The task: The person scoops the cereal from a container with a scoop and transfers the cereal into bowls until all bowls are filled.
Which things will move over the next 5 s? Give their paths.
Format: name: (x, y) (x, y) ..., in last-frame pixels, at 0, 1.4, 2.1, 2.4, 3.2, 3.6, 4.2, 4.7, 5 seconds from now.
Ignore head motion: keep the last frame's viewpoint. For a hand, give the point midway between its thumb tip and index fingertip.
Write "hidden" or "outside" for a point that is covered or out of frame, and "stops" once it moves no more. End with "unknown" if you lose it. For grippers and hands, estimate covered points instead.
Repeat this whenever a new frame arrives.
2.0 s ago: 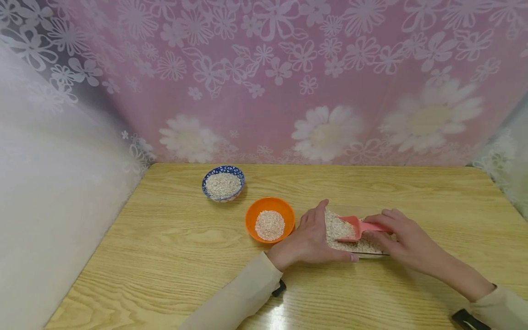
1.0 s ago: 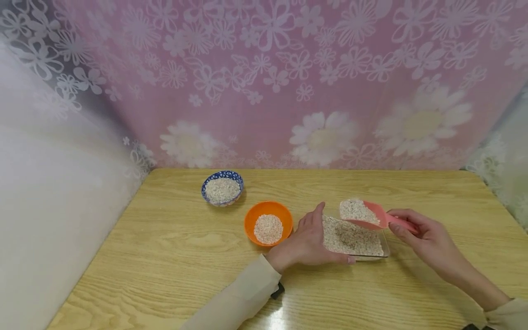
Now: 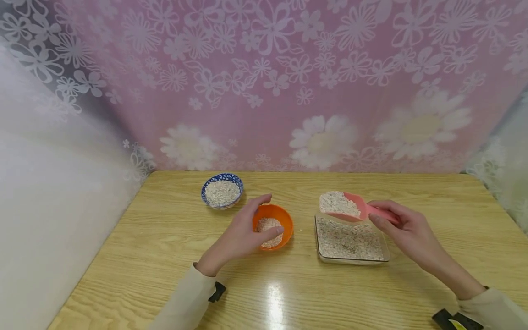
pink plastic scoop: (355, 208) (291, 212) (292, 210) (293, 209) (290, 216) (298, 215) (328, 217) (360, 221) (371, 223)
left hand: (284, 211) (272, 222) (272, 223) (272, 223) (273, 223) (272, 224) (284, 216) (314, 226) (334, 231)
right hand: (373, 213) (306, 211) (304, 210) (306, 209) (305, 215) (316, 214) (348, 217) (382, 221) (393, 221)

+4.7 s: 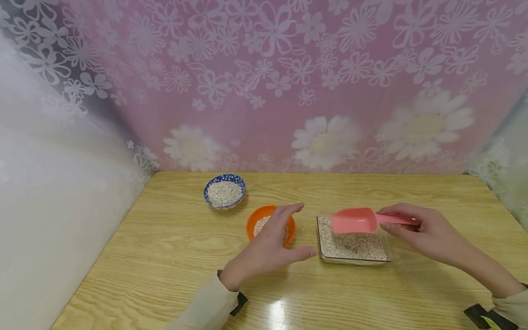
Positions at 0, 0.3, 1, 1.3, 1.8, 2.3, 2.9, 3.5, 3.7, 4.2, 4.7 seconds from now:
pink plastic scoop: (362, 221) (373, 223) (383, 223) (382, 225) (374, 226) (358, 229) (348, 232) (353, 231) (361, 230) (369, 225) (376, 207)
left hand: (316, 226) (336, 231) (347, 228) (345, 229) (343, 228) unknown
right hand: (384, 221) (395, 221) (399, 222) (395, 221) (384, 221) (375, 227) (362, 231) (371, 230) (380, 229) (391, 224) (396, 212)

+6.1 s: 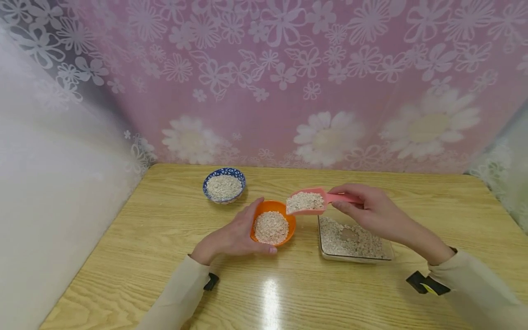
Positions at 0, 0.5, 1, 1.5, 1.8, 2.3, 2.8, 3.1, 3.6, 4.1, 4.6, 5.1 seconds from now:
pink plastic scoop: (314, 201) (289, 210) (291, 208) (287, 212) (290, 212) (318, 208) (355, 217) (372, 222) (380, 228) (388, 231) (377, 245) (373, 245)
left hand: (275, 221) (275, 221) (276, 221) (275, 221) (274, 221) (283, 208) (312, 215) (329, 224) (347, 230) stops
right hand: (334, 202) (305, 206) (305, 207) (303, 209) (308, 210) (338, 209) (379, 218) (396, 223) (397, 227) (402, 224) (385, 235) (390, 241)

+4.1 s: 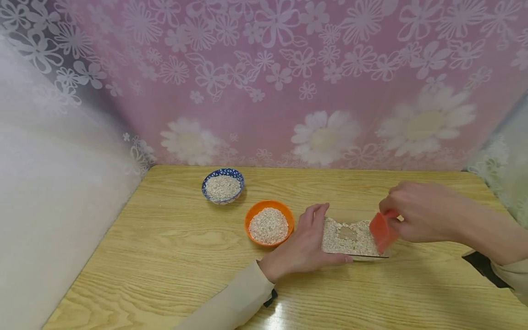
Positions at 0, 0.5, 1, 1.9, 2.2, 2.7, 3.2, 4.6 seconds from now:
pink plastic scoop: (384, 229) (374, 243) (370, 243) (348, 232) (348, 233) (356, 231) (370, 214) (326, 197)
right hand: (398, 222) (382, 233) (387, 239) (367, 234) (367, 234) (379, 232) (392, 220) (351, 201)

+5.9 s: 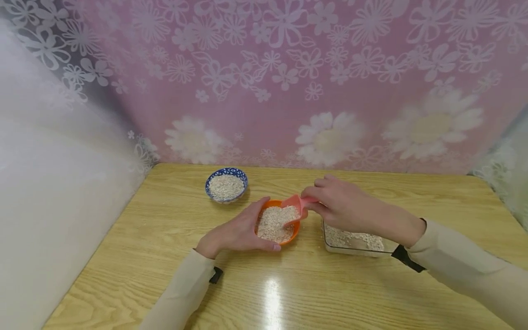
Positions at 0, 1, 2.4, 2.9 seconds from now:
pink plastic scoop: (295, 209) (291, 214) (381, 218) (371, 224)
right hand: (308, 205) (314, 209) (402, 216) (395, 225)

